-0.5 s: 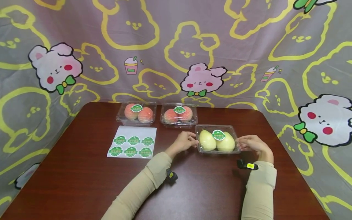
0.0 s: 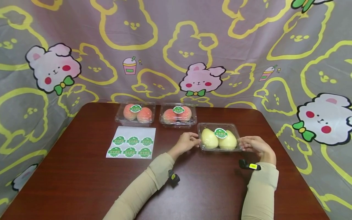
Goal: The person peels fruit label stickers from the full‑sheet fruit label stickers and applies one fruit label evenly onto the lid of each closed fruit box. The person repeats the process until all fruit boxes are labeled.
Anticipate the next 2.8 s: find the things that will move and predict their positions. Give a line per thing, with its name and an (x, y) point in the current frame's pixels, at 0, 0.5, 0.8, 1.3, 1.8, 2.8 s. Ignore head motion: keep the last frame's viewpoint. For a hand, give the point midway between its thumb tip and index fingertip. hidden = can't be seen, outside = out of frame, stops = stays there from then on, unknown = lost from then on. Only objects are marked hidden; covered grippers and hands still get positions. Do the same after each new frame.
clear plastic box of yellow pears: (219, 137) (219, 137) (220, 135) (221, 130) (222, 130) (221, 124)
left hand: (200, 139) (203, 145) (205, 144) (206, 138) (205, 137) (188, 136)
right hand: (238, 141) (239, 144) (240, 141) (241, 135) (241, 139) (239, 132)

